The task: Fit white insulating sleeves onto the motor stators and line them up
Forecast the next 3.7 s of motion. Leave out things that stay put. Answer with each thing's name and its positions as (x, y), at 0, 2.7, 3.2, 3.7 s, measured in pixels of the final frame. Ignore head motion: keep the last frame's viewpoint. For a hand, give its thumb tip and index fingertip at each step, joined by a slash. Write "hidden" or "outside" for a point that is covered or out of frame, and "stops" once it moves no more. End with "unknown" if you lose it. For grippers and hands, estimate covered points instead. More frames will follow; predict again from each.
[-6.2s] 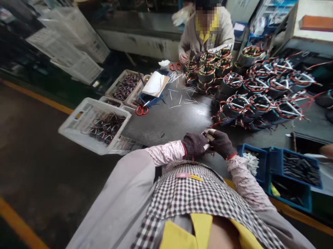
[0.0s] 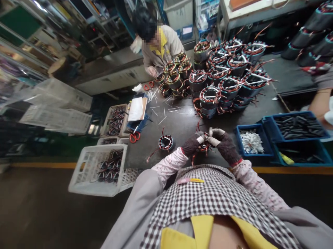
small black stator with red leads: (202, 144) (173, 129) stops
left hand: (207, 134)/(207, 139) (208, 154)/(202, 149) (195, 149)/(196, 146) unknown
right hand: (207, 138)/(208, 133) (203, 141)/(206, 141) stops

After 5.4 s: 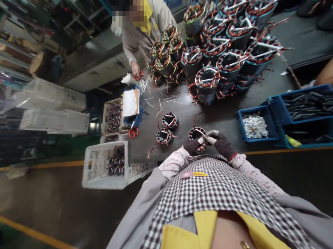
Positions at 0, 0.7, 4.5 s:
small black stator with red leads: (197, 137) (197, 136) (159, 126)
left hand: (207, 134)/(205, 146) (215, 133)/(210, 137) (206, 100)/(199, 96)
right hand: (204, 138)/(206, 137) (208, 138)/(210, 137) (305, 121)/(301, 120)

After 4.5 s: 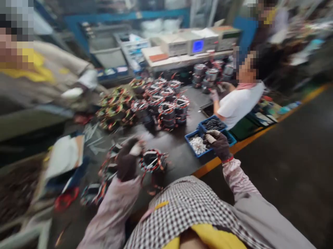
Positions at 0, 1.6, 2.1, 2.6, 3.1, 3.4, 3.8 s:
small black stator with red leads: (152, 163) (154, 162) (155, 157) (152, 155) (152, 162) (152, 162) (155, 162)
right hand: (205, 135)/(206, 135) (162, 155)/(158, 155) (166, 153)/(166, 156) (153, 159)/(153, 160) (172, 159)/(170, 159) (170, 155)/(169, 156) (166, 154)/(164, 155)

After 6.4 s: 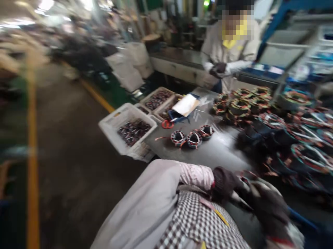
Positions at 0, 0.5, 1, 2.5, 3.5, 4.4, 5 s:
small black stator with red leads: (245, 185) (241, 192) (245, 188) (249, 192) (248, 190) (246, 187) (197, 157)
left hand: (238, 207)/(246, 206) (235, 205)/(242, 197) (232, 196)/(238, 195) (259, 187)/(249, 187) (240, 209)/(239, 199) (240, 207)/(239, 199) (200, 166)/(199, 161)
right hand: (244, 187)/(240, 184) (244, 193)/(239, 188) (248, 187)/(245, 186) (245, 187)/(249, 177) (313, 245)/(310, 240) (255, 188)/(253, 179) (251, 202)/(255, 197)

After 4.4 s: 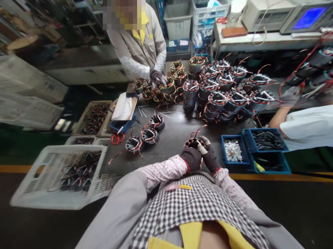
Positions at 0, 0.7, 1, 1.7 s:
small black stator with red leads: (195, 147) (159, 149) stops
left hand: (200, 163)/(200, 157) (166, 154)/(164, 150) (182, 154)/(183, 143) (193, 160)/(194, 155)
right hand: (199, 143)/(199, 137) (206, 153)/(208, 147) (197, 149)/(196, 147) (192, 144)/(194, 145)

